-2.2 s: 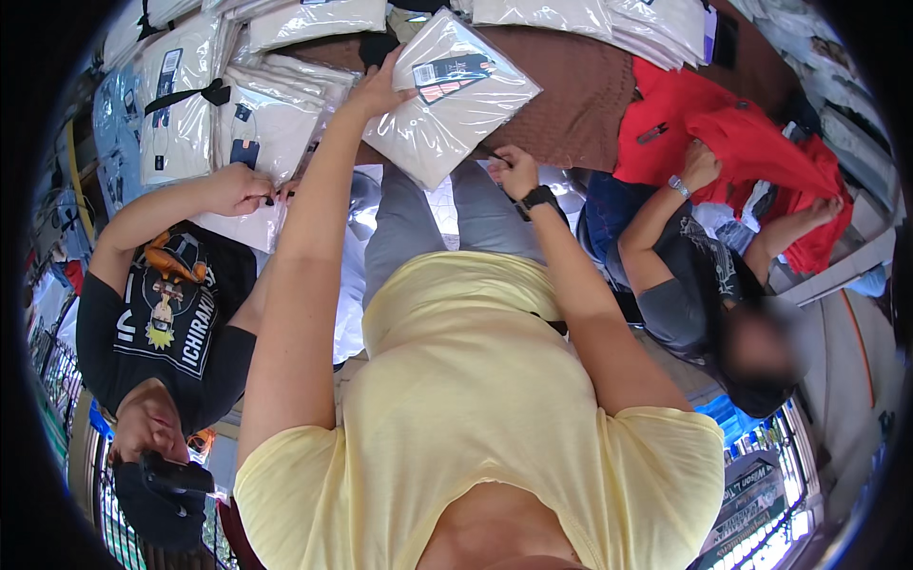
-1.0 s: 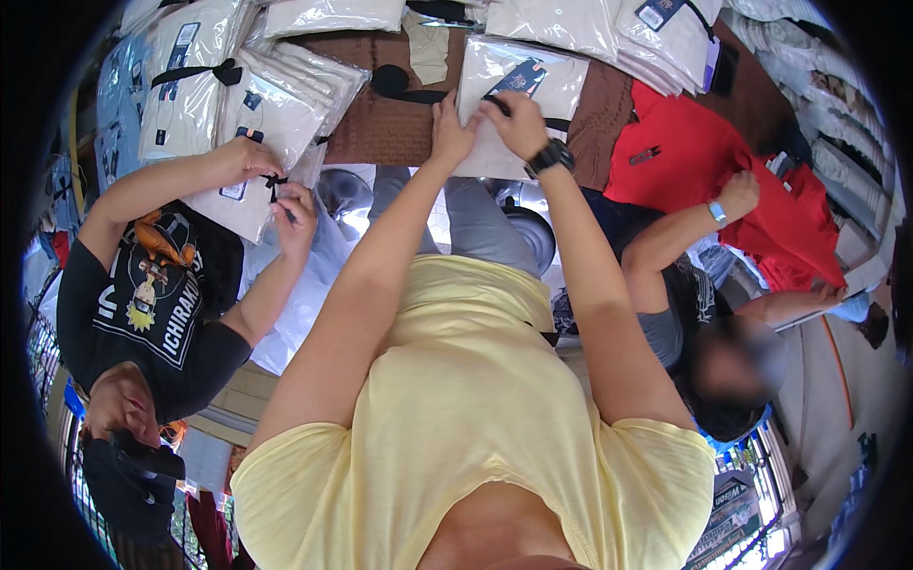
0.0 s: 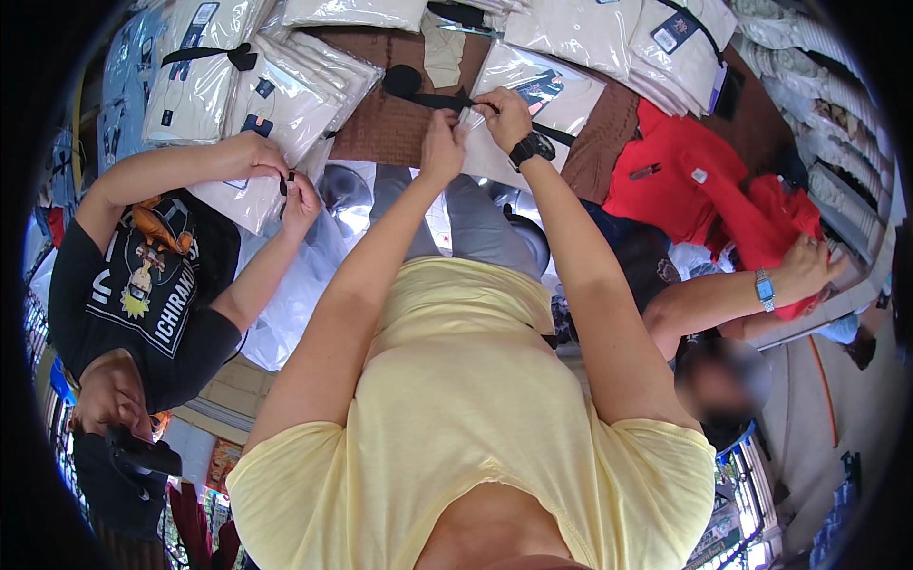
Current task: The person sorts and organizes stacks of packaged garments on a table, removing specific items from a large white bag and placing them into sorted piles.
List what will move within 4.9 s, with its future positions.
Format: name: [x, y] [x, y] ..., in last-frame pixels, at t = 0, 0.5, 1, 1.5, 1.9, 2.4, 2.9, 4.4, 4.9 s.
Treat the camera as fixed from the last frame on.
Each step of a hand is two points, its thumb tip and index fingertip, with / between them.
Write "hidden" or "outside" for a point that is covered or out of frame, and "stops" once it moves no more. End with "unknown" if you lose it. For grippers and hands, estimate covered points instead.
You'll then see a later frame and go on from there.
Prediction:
stack of bagged cream shirts: [531, 114] [531, 114] [531, 114] [531, 114] [531, 114] [531, 114] [531, 114] [515, 125] [518, 119]
roll of black ribbon: [401, 81] [394, 78] [386, 70] [383, 67] [384, 59] [377, 58] [383, 61] [366, 92] [357, 97]
left hand: [465, 131]/[458, 108] [448, 110]/[446, 100] [462, 103]/[462, 87] [457, 90]/[456, 88] [456, 94]/[453, 93] [454, 88]/[446, 85] [471, 107]/[463, 99] [463, 113]/[457, 110] [466, 108]/[460, 106]
right hand: [477, 106]/[477, 101] [465, 98]/[465, 92] [468, 94]/[468, 82] [469, 87]/[461, 78] [464, 89]/[463, 81] [475, 93]/[472, 86] [472, 95]/[472, 88] [494, 79]/[499, 55] [463, 101]/[473, 94]

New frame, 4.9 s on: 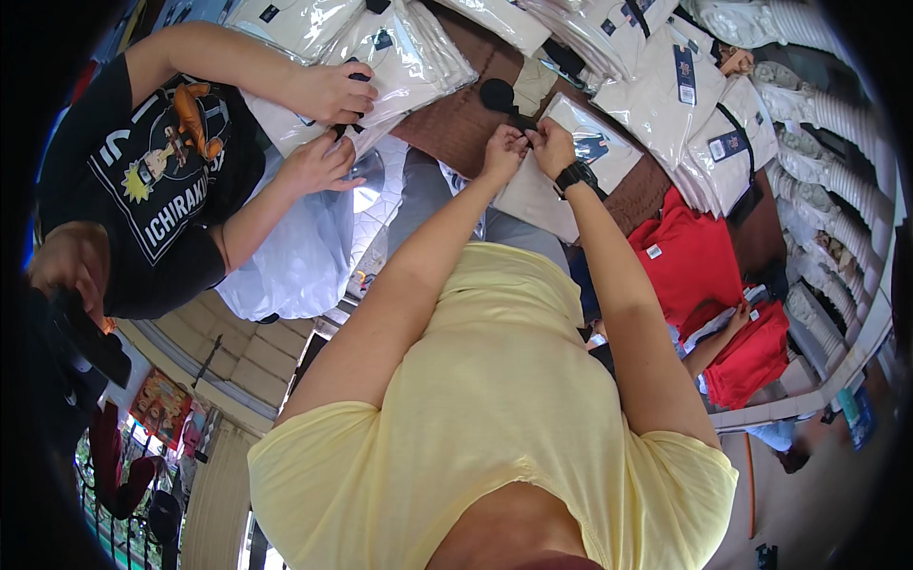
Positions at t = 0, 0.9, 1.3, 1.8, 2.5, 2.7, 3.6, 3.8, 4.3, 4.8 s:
left hand: [525, 139]/[520, 135] [521, 150]/[524, 140] [520, 158]/[524, 145] [500, 146]/[493, 147] [510, 163]/[506, 143] [515, 170]/[516, 143] [520, 135]/[513, 132] [519, 135]/[511, 132] [515, 131]/[509, 129] [512, 129]/[505, 127]
right hand: [528, 132]/[538, 130] [532, 134]/[541, 130] [537, 143]/[542, 139] [543, 150]/[549, 150] [517, 161]/[530, 146] [579, 186]/[610, 185] [527, 136]/[534, 137] [535, 130]/[539, 133] [546, 136]/[550, 141] [546, 139]/[551, 142]

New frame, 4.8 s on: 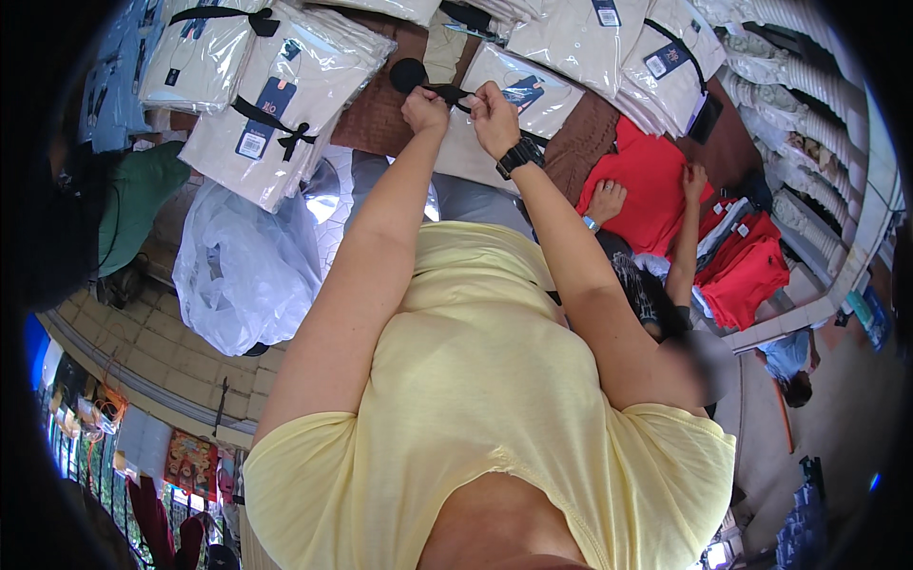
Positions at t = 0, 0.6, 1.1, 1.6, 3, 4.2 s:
left hand: [441, 99]/[433, 99] [447, 89]/[443, 92] [444, 107]/[452, 93] [451, 93]/[443, 87] [457, 105]/[455, 98] [429, 98]/[433, 90]
right hand: [472, 100]/[478, 101] [449, 84]/[451, 72] [461, 94]/[456, 89] [467, 99]/[467, 81] [468, 99]/[476, 87] [462, 104]/[473, 93]

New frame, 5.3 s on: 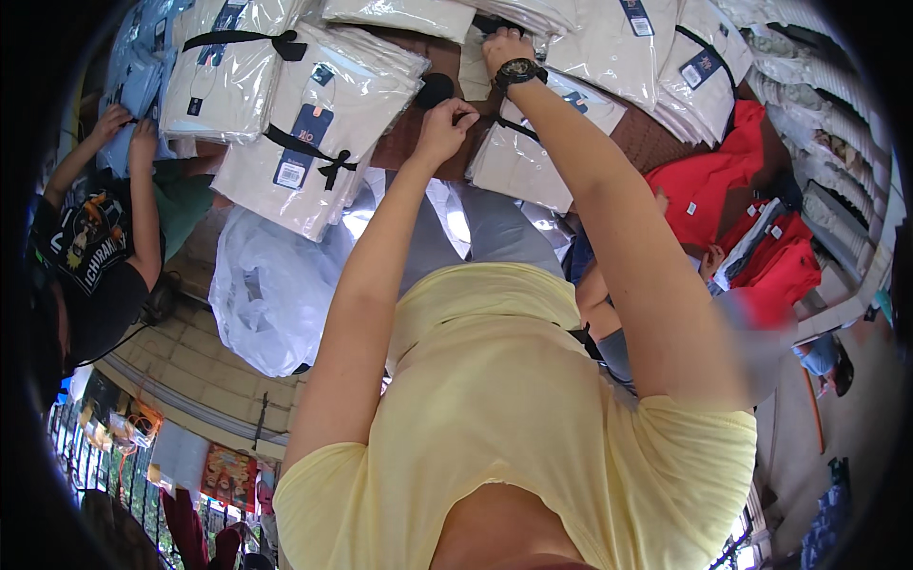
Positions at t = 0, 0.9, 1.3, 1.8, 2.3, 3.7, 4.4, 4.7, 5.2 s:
stack of bagged cream shirts: [542, 138] [542, 138] [542, 138] [542, 138] [542, 138] [544, 145] outside outside outside
small thread snips: hidden [485, 128] [485, 124] hidden hidden [573, 181] [494, 117] [465, 74] [460, 61]
left hand: [474, 119]/[471, 111] [472, 121]/[470, 117] [471, 122]/[468, 120] [472, 124]/[470, 121] [471, 124]/[468, 121] [522, 153]/[509, 129] unknown
right hand: [495, 49]/[496, 41] [490, 128]/[471, 149] [478, 115]/[471, 135] [478, 115]/[479, 135] [475, 115]/[478, 134] [579, 162]/[577, 159] [499, 120]/[505, 110] [474, 81]/[479, 71] [605, 83]/[599, 85]

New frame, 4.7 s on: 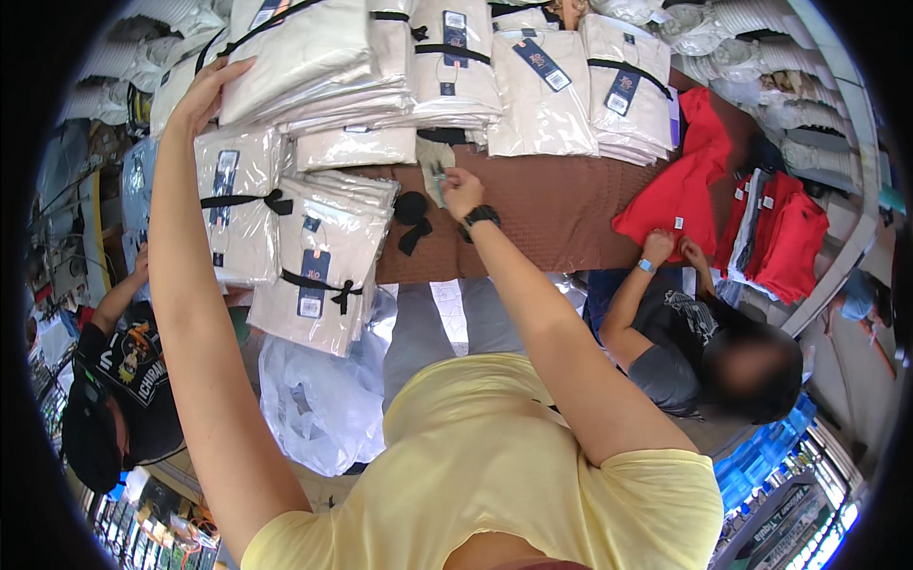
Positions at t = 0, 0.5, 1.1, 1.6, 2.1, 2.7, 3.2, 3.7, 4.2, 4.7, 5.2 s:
stack of bagged cream shirts: [542, 91] [542, 91] [542, 90] [548, 81] [536, 223] [522, 228] [505, 233] [507, 227] [503, 239] [517, 232] [524, 213]
single bagged cream shirt: hidden hidden hidden hidden [533, 117] [529, 125] [560, 145] [516, 236] [504, 242] [518, 233] [472, 241]
left hand: [244, 58]/[238, 58] [275, 68]/[243, 61] [508, 132]/[467, 126] [501, 118]/[465, 121] [502, 230]/[488, 213] [490, 243]/[462, 206] [466, 246]/[450, 212] [464, 236]/[439, 217] [485, 248]/[462, 234] [501, 238]/[486, 221] [448, 247]/[445, 237]
right hand: [446, 183]/[447, 172] [552, 146]/[551, 148] [548, 123]/[545, 118] [545, 113]/[568, 106] [549, 262]/[546, 250] [557, 146]/[567, 147] [582, 160]/[587, 156] [547, 234]/[557, 212] [521, 240]/[536, 224] [533, 227]/[543, 209] [522, 267]/[519, 252]

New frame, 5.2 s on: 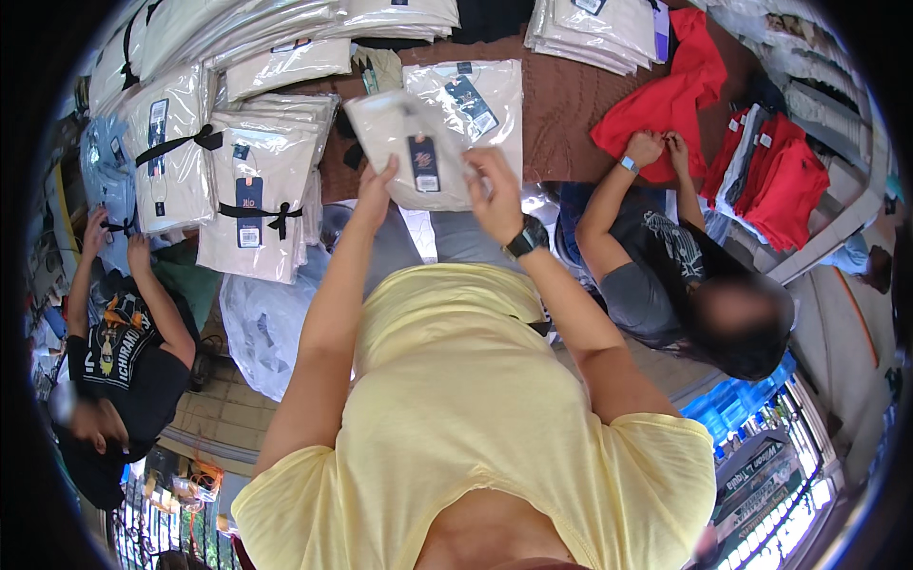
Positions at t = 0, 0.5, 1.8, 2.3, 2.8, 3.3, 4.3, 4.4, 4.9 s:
roll of black ribbon: [347, 123] [347, 123] [347, 123] [351, 122] [372, 130] [359, 118] stops
stack of bagged cream shirts: [475, 117] [475, 117] [488, 120] [480, 144] [512, 150] [511, 180] [488, 84] [482, 80] [480, 57]
single bagged cream shirt: [415, 150] [419, 164] [487, 130] [517, 154] [551, 158] [546, 191] [490, 119] [483, 109] [482, 90]
left hand: [397, 159]/[396, 149] [396, 169]/[400, 160] [457, 132]/[434, 110] [370, 155]/[357, 149] [465, 162]/[463, 140] [410, 115]/[390, 110] [437, 116]/[416, 88] [438, 112]/[416, 84] [440, 107]/[422, 79]
right hand: [472, 175]/[467, 158] [478, 173]/[479, 152] [515, 130]/[517, 110] [554, 169]/[531, 151] [582, 179]/[562, 161] [575, 195]/[558, 180] [506, 124]/[513, 101] [497, 117]/[508, 94] [503, 104]/[513, 79]

